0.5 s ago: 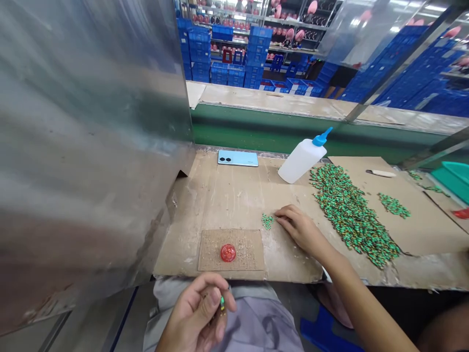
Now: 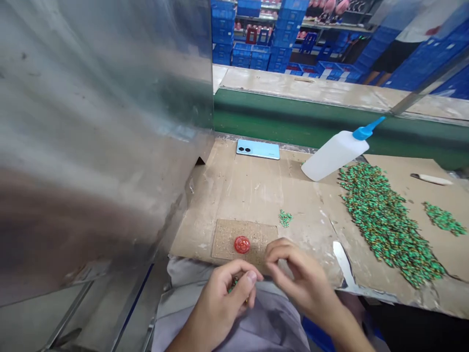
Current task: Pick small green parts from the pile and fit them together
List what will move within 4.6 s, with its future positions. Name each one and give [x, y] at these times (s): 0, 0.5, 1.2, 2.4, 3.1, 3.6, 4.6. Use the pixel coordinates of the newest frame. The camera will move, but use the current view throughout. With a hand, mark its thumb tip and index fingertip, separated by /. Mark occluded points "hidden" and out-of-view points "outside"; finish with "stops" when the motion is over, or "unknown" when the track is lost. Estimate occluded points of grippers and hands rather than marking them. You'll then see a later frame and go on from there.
handful of green and brass parts: [234, 285] [223, 279] [214, 274] [215, 280] [217, 281] [218, 279] [218, 294]
small green part: hidden hidden [250, 240] [274, 249] [275, 246] [250, 275] [246, 295]
left hand: [258, 269]/[261, 284] [240, 265]/[243, 279] [228, 264]/[234, 255] [227, 270]/[233, 259] [235, 272]/[237, 266] [244, 280]/[239, 273] [250, 298]/[243, 294]
right hand: [272, 257]/[272, 262] [251, 272]/[241, 271] [255, 242]/[250, 247] [278, 248]/[278, 254] [279, 248]/[278, 254] [256, 276]/[253, 282] [245, 289]/[247, 299]

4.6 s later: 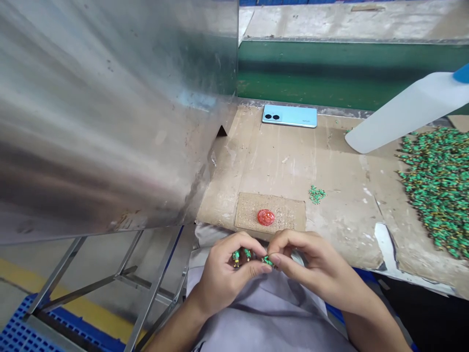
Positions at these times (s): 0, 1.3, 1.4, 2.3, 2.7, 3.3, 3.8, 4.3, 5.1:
handful of green and brass parts: [241, 256] [244, 260] [244, 261] [252, 254] [255, 254] [241, 250] [246, 250] [251, 250] [244, 241]
small green part: [269, 261] [271, 261] [272, 261] [278, 250] [300, 238] hidden hidden hidden hidden
small green part: hidden hidden hidden hidden hidden [324, 191] hidden hidden [271, 212]
left hand: [273, 264]/[266, 259] [273, 266]/[274, 261] [266, 264]/[275, 262] [271, 249]/[282, 253] [273, 250]/[281, 247] [255, 245]/[252, 253] [261, 241]/[267, 252] [270, 237]/[283, 246] [249, 239]/[257, 226]
right hand: [269, 256]/[270, 265] [280, 269]/[274, 272] [282, 268]/[274, 270] [283, 256]/[283, 257] [313, 237]/[312, 240] [325, 192]/[320, 194] [328, 196]/[325, 200] [280, 242]/[269, 239] [276, 212]/[272, 216]

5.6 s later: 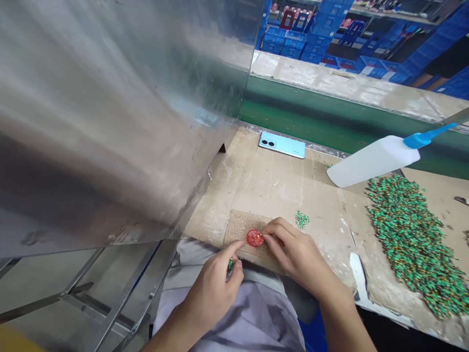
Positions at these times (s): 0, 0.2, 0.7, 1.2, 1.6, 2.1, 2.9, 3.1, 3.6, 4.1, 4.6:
small green part: [262, 235] [281, 231] [285, 246] [288, 244] [284, 247] [262, 234] [285, 235] [285, 245] [285, 245] [280, 260] [288, 243]
left hand: [237, 262]/[243, 243] [237, 262]/[243, 244] [239, 258]/[243, 243] [240, 261]/[244, 248] [243, 258]/[241, 263] [247, 256]/[246, 240] [245, 257]/[244, 241] [245, 256]/[245, 241] [247, 258]/[246, 246] [252, 273]/[246, 273] [254, 269]/[251, 266]
right hand: [268, 234]/[263, 238] [284, 234]/[281, 237] [288, 246]/[287, 252] [292, 245]/[290, 251] [288, 248]/[285, 253] [266, 235]/[260, 239] [289, 238]/[286, 241] [290, 247]/[287, 251] [290, 248]/[288, 252] [286, 261]/[282, 265] [292, 245]/[290, 250]

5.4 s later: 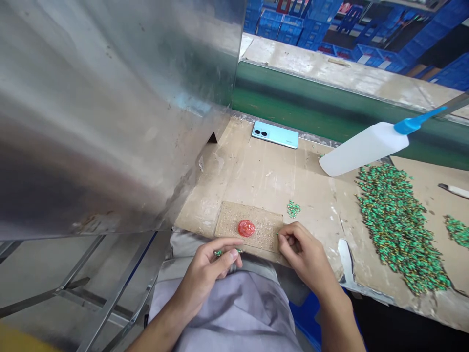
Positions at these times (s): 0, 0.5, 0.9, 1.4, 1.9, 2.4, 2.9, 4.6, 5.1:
white glue bottle with blue nozzle: [364, 148] [364, 148] [364, 148] [364, 148] [364, 148] [364, 148] [364, 148] [362, 147] [300, 229]
handful of green and brass parts: [221, 254] [222, 259] [219, 264] [213, 273] [211, 274] [213, 278] [215, 282] hidden hidden
small green part: [278, 234] [259, 258] [262, 257] [247, 271] [245, 277] [245, 282] [248, 277] hidden hidden
left hand: [239, 250]/[243, 246] [242, 255]/[246, 250] [245, 263]/[243, 264] [249, 275]/[247, 269] [251, 275]/[247, 277] [247, 279]/[246, 287] [246, 281]/[251, 278] [221, 255]/[223, 258] [206, 260]/[207, 264]
right hand: [280, 235]/[279, 241] [265, 260]/[260, 261] [264, 258]/[261, 263] [250, 269]/[248, 276] [249, 273]/[246, 280] [248, 284]/[244, 286] [259, 283]/[250, 284] [338, 158]/[381, 142] [316, 245]/[301, 215]

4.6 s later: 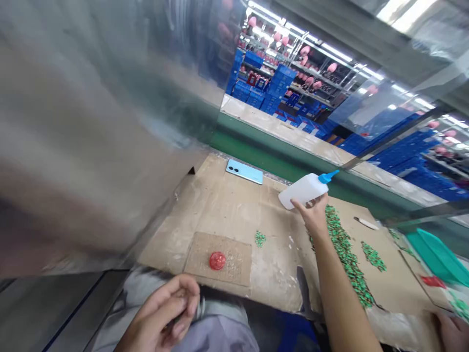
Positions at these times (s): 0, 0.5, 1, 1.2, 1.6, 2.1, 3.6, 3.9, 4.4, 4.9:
white glue bottle with blue nozzle: [305, 191] [266, 258] [264, 268] [265, 267] [265, 265] [266, 263] [306, 198] stops
handful of green and brass parts: hidden hidden hidden hidden hidden hidden [194, 301] [189, 298] [201, 298] [200, 309]
small green part: hidden hidden hidden hidden hidden hidden [261, 244] [267, 241] [249, 264] [221, 299]
left hand: [194, 292]/[195, 297] [175, 301]/[176, 306] [177, 302]/[177, 305] [177, 300]/[177, 305] [178, 297]/[177, 301] [178, 296]/[177, 301] [205, 289]/[212, 296] [209, 294]/[213, 295] [224, 282]/[231, 296] [218, 299]/[225, 315]
right hand: [292, 196]/[317, 187] [281, 274]/[267, 245] [281, 275]/[272, 263] [279, 275]/[271, 261] [278, 275]/[270, 260] [277, 275]/[264, 253] [263, 244]/[260, 246] [270, 242]/[267, 243] [227, 284]/[222, 287] [227, 300]/[223, 305]

